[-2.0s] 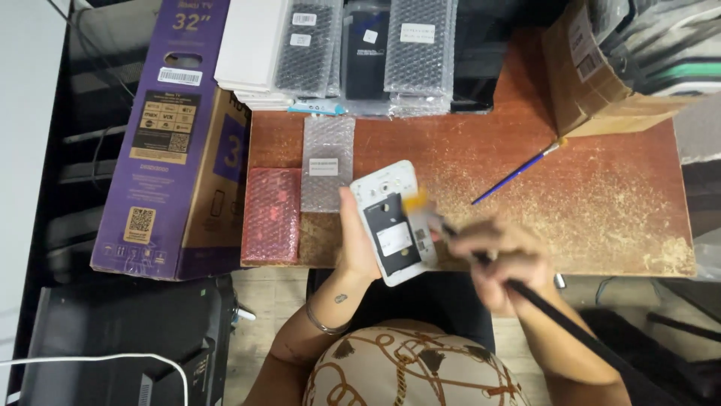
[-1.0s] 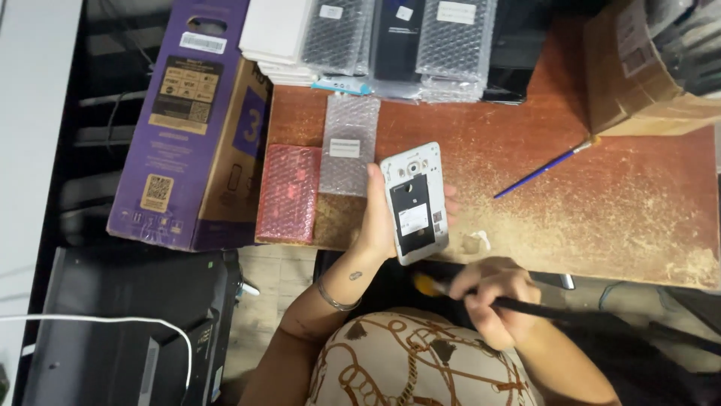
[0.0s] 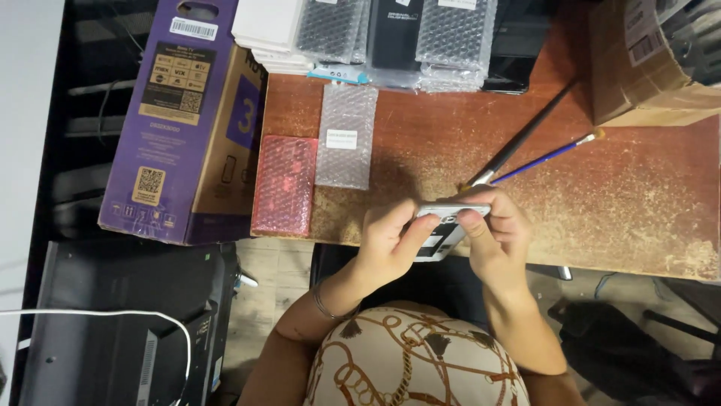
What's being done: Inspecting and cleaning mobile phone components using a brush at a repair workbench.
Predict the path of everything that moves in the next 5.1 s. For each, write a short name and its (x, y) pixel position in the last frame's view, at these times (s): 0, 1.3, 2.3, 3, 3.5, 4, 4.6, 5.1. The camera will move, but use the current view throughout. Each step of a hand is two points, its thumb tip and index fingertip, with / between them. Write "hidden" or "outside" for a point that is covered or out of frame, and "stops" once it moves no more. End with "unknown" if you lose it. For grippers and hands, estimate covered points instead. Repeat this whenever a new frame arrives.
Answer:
white smartphone without back cover: (446, 228) (364, 147) (353, 143) stops
large black-handled brush: (519, 138) (519, 138) (519, 138) (519, 138) (519, 138) (512, 118) (533, 127) (536, 112)
small blue paintbrush: (544, 159) (544, 159) (544, 159) (544, 159) (544, 159) (533, 115) (560, 101) (553, 98)
cardboard box of phone parts: (656, 62) (656, 62) (656, 62) (656, 62) (711, 41) outside outside outside
left hand: (435, 217)/(412, 238) (356, 191)/(357, 179) (361, 200)/(353, 183) (385, 207)/(383, 190) (511, 218)/(522, 205) (523, 184)/(521, 148) (586, 149)/(588, 125) outside
right hand: (462, 213)/(456, 206) (476, 403)/(410, 385) outside/(439, 401) (587, 362)/(528, 324) (687, 77)/(704, 91) outside (710, 291)/(720, 277) outside

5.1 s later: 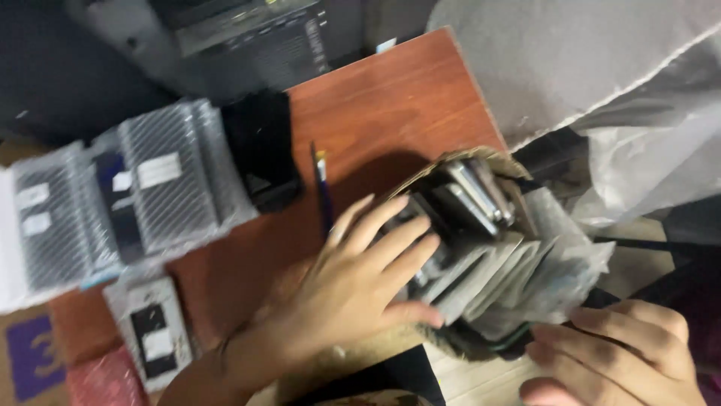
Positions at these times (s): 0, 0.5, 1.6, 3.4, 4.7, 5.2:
cardboard box of phone parts: (479, 254) (479, 247) (487, 240) (445, 261) hidden hidden
Samsung phone battery: hidden hidden hidden (152, 346) (417, 207) (428, 198)
left hand: (445, 323)/(434, 240) (439, 297)/(431, 236) (436, 246)/(432, 252) (132, 347)/(144, 326) (420, 230)/(427, 232) (439, 221)/(444, 219)
right hand: (521, 388)/(532, 350) (570, 339)/(548, 334) (527, 340)/(539, 320) (534, 344)/(551, 328) unknown

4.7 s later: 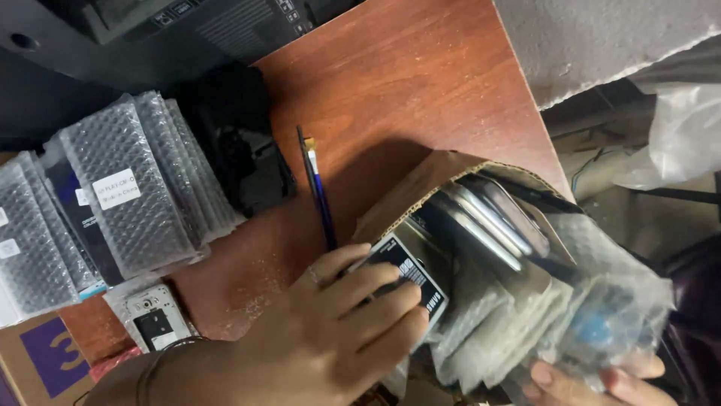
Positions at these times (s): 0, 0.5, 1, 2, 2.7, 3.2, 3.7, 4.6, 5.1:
Samsung phone battery: (403, 282) (419, 266) hidden hidden hidden hidden hidden hidden hidden
left hand: (405, 326)/(417, 316) (432, 308)/(439, 298) (433, 254)/(425, 267) (437, 211)/(437, 230) (400, 192)/(333, 257) (426, 214)/(424, 217) (429, 267)/(418, 248) (458, 187)/(437, 234) (441, 198)/(426, 238)

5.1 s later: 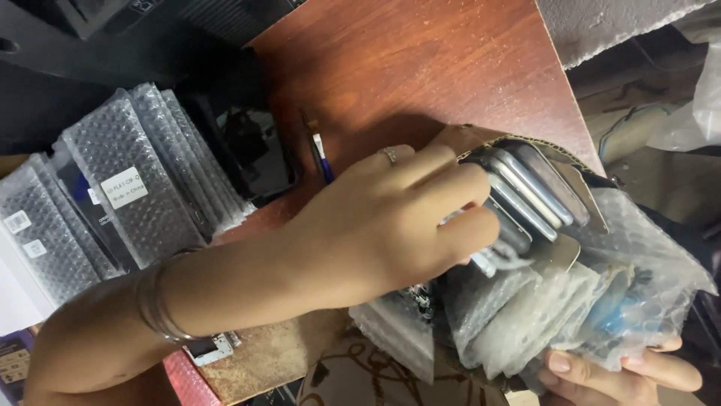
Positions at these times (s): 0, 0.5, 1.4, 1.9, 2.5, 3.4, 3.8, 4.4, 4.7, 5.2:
large black-handled brush: (314, 152) (314, 152) (314, 152) (314, 152) (314, 152) (314, 152) (314, 152) (314, 152) (340, 208) outside
cardboard box of phone parts: (507, 254) (510, 253) (506, 253) (511, 255) (497, 251) (448, 295) (449, 270) (369, 388) stops
Samsung phone battery: hidden hidden hidden hidden hidden outside outside (158, 361) outside (266, 395)
left hand: (455, 185)/(439, 232) (418, 293)/(465, 218) (396, 314)/(425, 262) (442, 259)/(407, 281) (396, 400)/(379, 275) outside outside (119, 356)/(115, 344) outside/(170, 400) (220, 370)/(275, 353)
right hand: (578, 387)/(545, 369) (574, 397)/(544, 365) (573, 403)/(544, 356) (573, 399)/(548, 350) (570, 394)/(543, 352) (534, 388)/(526, 350) (541, 373)/(525, 353) outside (336, 280)/(358, 248) outside

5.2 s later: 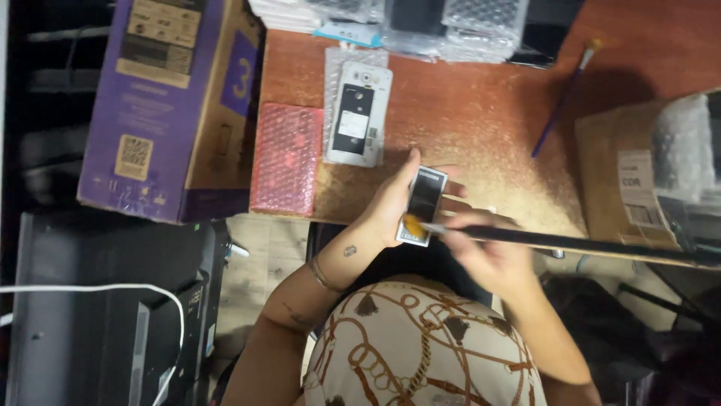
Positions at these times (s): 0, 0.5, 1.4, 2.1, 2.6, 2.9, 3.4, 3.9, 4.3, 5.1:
white smartphone without back cover: (359, 115) (359, 115) (359, 115) (359, 115) (359, 115) (359, 115) (359, 115) (364, 104) (370, 127) (445, 137)
large black-handled brush: (552, 241) (557, 240) (531, 261) (518, 291) (570, 130) (522, 142) stops
Samsung phone battery: (421, 205) (429, 201) (419, 195) (425, 213) (405, 198) (403, 202) (441, 183) (478, 207) (526, 206) (511, 203)
left hand: (416, 151)/(462, 171) (423, 141)/(463, 163) (426, 176)/(465, 165) (415, 156)/(453, 156) (377, 151)/(425, 139) (396, 222)/(408, 136) (356, 122)/(347, 96) (377, 147)/(341, 75) (379, 146)/(340, 95) (413, 163)/(463, 99)
right hand: (449, 234)/(453, 223) (453, 228)/(451, 216) (454, 245)/(447, 237) (452, 234)/(449, 218) (521, 171)/(528, 198) (498, 175)/(536, 178) (442, 205)/(431, 196) (513, 199)/(493, 195) (501, 195)/(516, 192) (501, 224)/(497, 211)

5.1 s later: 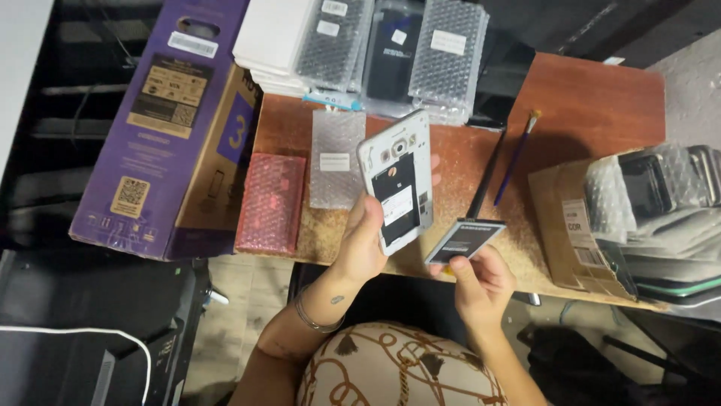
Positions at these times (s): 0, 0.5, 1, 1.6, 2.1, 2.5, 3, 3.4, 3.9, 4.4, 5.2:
white smartphone without back cover: (398, 183) (416, 213) (405, 203) (434, 222) (419, 218) (405, 204) (416, 196) (412, 195) (386, 191) (415, 209) (388, 192)
large black-handled brush: (482, 189) (482, 189) (482, 189) (482, 189) (482, 189) (482, 189) (482, 189) (482, 189) (494, 215) (532, 277) (525, 202)
Samsung phone battery: (464, 242) (462, 247) (418, 259) (426, 238) (411, 230) (401, 215) (411, 206) (406, 207) (382, 204) (410, 220) (384, 203)
left hand: (370, 203)/(416, 154) (392, 245)/(428, 185) (367, 220)/(435, 187) (445, 236)/(452, 206) (424, 221)/(423, 222) (405, 190)/(398, 183) (399, 214)/(399, 178) (390, 214)/(391, 179) (371, 215)/(366, 178) (396, 232)/(392, 194) (367, 203)/(367, 174)
right hand: (456, 261)/(454, 250) (444, 259)/(449, 251) (403, 298)/(418, 280) (419, 270)/(418, 252) (418, 263)/(422, 257) (432, 240)/(416, 239) (443, 235)/(428, 229) (435, 240)/(427, 223) (474, 242)/(475, 252) (503, 257)/(502, 257) (493, 219)/(505, 236)

